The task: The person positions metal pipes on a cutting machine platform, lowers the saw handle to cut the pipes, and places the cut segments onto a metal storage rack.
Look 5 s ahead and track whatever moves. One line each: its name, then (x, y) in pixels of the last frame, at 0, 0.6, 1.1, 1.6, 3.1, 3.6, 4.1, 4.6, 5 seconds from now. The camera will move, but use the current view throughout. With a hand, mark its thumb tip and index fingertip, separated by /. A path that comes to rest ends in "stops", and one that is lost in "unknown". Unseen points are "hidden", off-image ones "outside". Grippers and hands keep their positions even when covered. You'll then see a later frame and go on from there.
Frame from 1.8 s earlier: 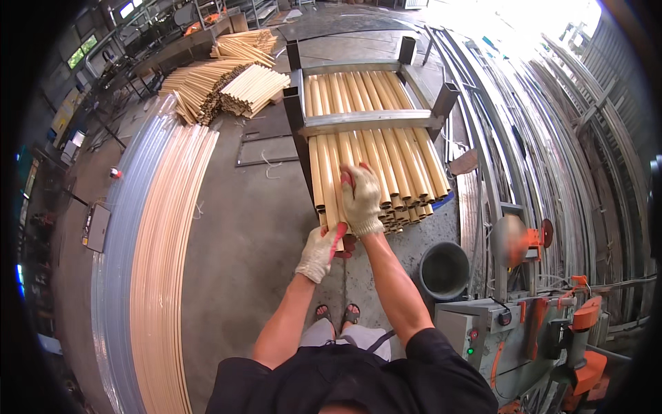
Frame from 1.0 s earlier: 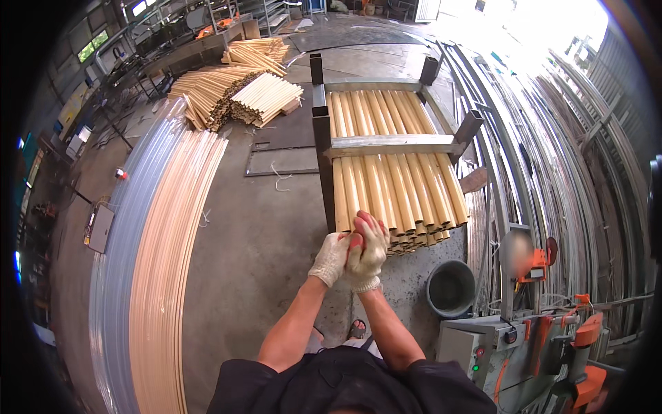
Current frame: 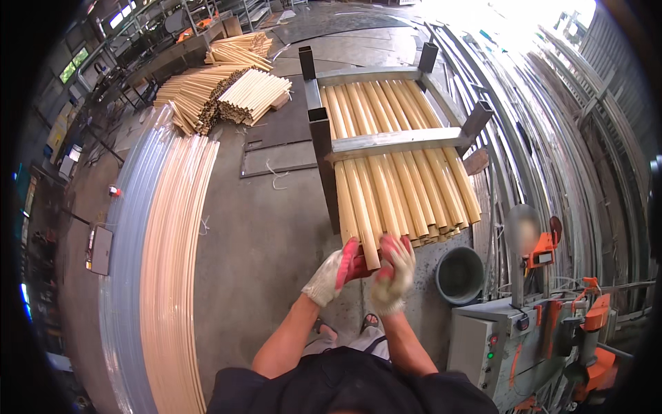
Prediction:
left hand: (348, 238)/(370, 246) (278, 328)/(281, 340) (247, 341)/(251, 352) (243, 256)/(245, 259) (200, 212)/(205, 217) (210, 190)/(213, 193) (212, 189)/(215, 192) (212, 190)/(215, 194) (216, 193)/(219, 196)
right hand: (383, 246)/(382, 230) (383, 228)/(394, 205) (405, 233)/(421, 212) (293, 189)/(296, 168) (233, 135)/(234, 138) (228, 151)/(229, 151) (234, 150)/(235, 146) (232, 147)/(235, 146) (229, 145)/(233, 146)

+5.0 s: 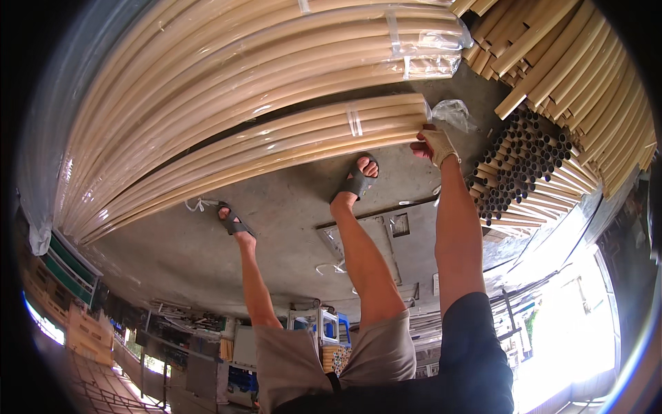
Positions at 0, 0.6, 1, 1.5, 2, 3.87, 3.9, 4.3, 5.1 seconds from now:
pair of long tan metal pipes: (279, 162) (209, 224) outside hidden outside (204, 379) (204, 379) (208, 374) (243, 358)
left hand: (251, 247)/(251, 242) (228, 314)/(204, 294) outside unknown
right hand: (418, 131)/(418, 125) (458, 175)/(458, 160) unknown

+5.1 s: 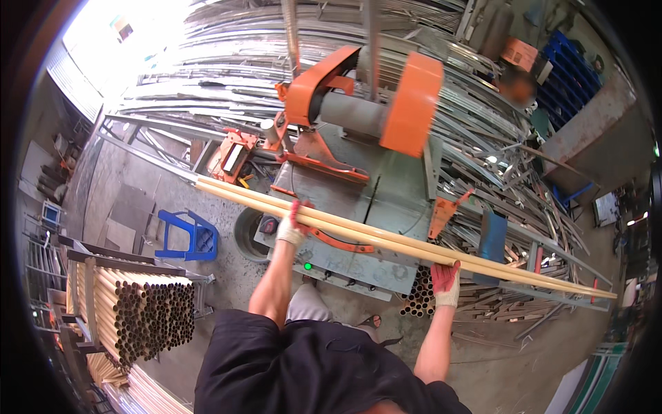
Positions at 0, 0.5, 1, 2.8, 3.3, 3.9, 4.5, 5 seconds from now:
pair of long tan metal pipes: (414, 248) (434, 232) (394, 205) (453, 225) stops
orange saw head with lever handle: (367, 109) (367, 109) (367, 109) (406, 119) (329, 153) (355, 173) (353, 173) (360, 177)
left hand: (295, 201)/(303, 202) (324, 195)/(327, 202) (278, 160)/(280, 163) (255, 224)/(251, 233) (242, 264)/(244, 266) (277, 315)/(277, 308) (237, 301)/(236, 301) (235, 299)/(236, 298)
right hand: (461, 263)/(450, 259) (470, 235)/(462, 237) (451, 217)/(446, 222) unknown

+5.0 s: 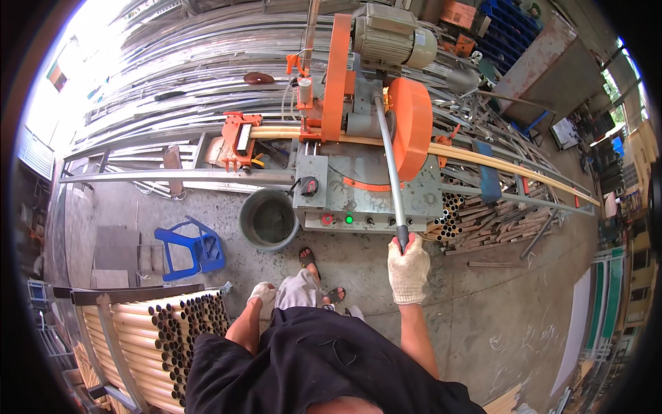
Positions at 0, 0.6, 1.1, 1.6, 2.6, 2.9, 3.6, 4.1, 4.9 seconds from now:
pair of short tan pipe segments: hidden hidden (329, 139) (332, 141) (328, 144) (320, 138) (317, 118) (317, 118) (322, 140)
orange saw head with lever handle: (385, 122) (388, 124) (380, 68) (389, 62) (394, 66) stops
left hand: (274, 292)/(274, 292) (280, 277)/(281, 278) (267, 187)/(267, 187) (286, 145)/(291, 134) (284, 151)/(289, 138) (287, 148)/(285, 125) (310, 115)/(305, 102) (302, 111)/(301, 94) (275, 143)/(282, 128)
right hand: (395, 240)/(406, 238) (396, 249)/(408, 245) outside/(522, 8) (559, 14)/(554, 24) (377, 245)/(381, 254) (345, 163)/(351, 161) (339, 163)/(340, 165) (338, 218)/(339, 221) (352, 250)/(356, 252)

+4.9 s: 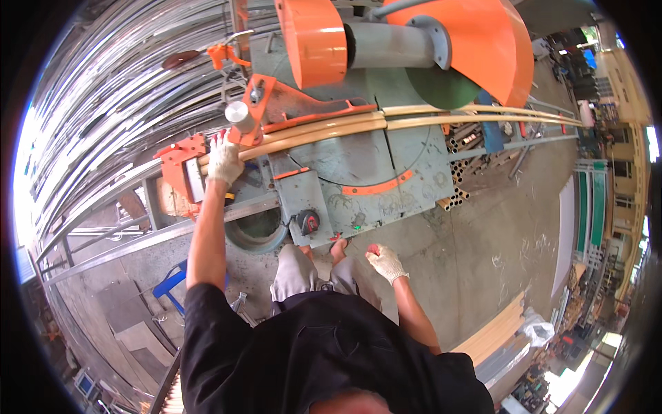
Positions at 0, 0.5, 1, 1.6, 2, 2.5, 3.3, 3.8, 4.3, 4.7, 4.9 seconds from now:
pair of long tan metal pipes: (481, 114) (481, 114) (481, 114) (481, 114) (481, 114) (481, 114) (481, 114) (489, 118) (474, 124) (432, 121) (397, 122)
pair of short tan pipe segments: (295, 136) (322, 137) (259, 296) (255, 285) (283, 346) outside hidden hidden hidden hidden hidden
left hand: (235, 159)/(236, 135) (244, 182)/(246, 165) (289, 370)/(276, 364) (254, 301)/(250, 300) (307, 375)/(299, 376) outside outside (300, 326)/(275, 324) (327, 325)/(307, 324) (262, 215)/(252, 207) (261, 176)/(255, 174)
right hand: (367, 254)/(369, 251) (380, 269)/(382, 267) (391, 240)/(389, 240) (376, 228)/(381, 230) (369, 218)/(376, 211) (366, 202)/(370, 201) (410, 228)/(409, 229) (431, 117)/(424, 100) (426, 123)/(422, 117) (368, 126)/(366, 121) (325, 132)/(323, 126)

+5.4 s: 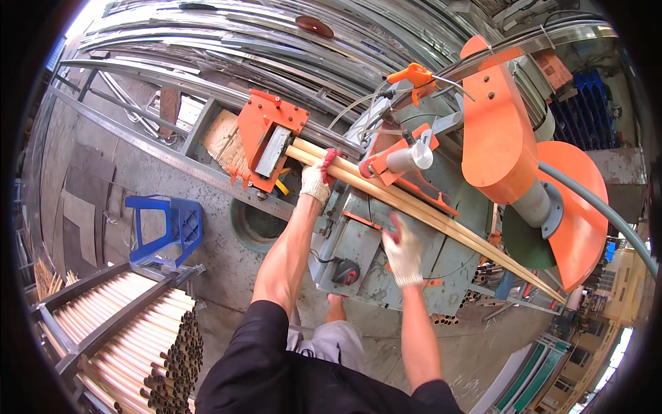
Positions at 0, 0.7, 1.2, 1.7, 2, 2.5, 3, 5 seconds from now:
pair of long tan metal pipes: (419, 210) (437, 220) (420, 214) (472, 229) stops
orange saw head with lever handle: (533, 191) (533, 191) (533, 191) (544, 207) (551, 217) (512, 298) (499, 273) (544, 269)
left hand: (333, 152)/(330, 150) (311, 139)/(313, 138) (318, 139)/(318, 140) (278, 167)/(291, 166) (236, 255)/(242, 262) (348, 356)/(352, 339) outside/(453, 413) (341, 288)/(345, 268)
right hand: (386, 235)/(395, 219) (383, 312)/(384, 314) (386, 316)/(389, 312) unknown

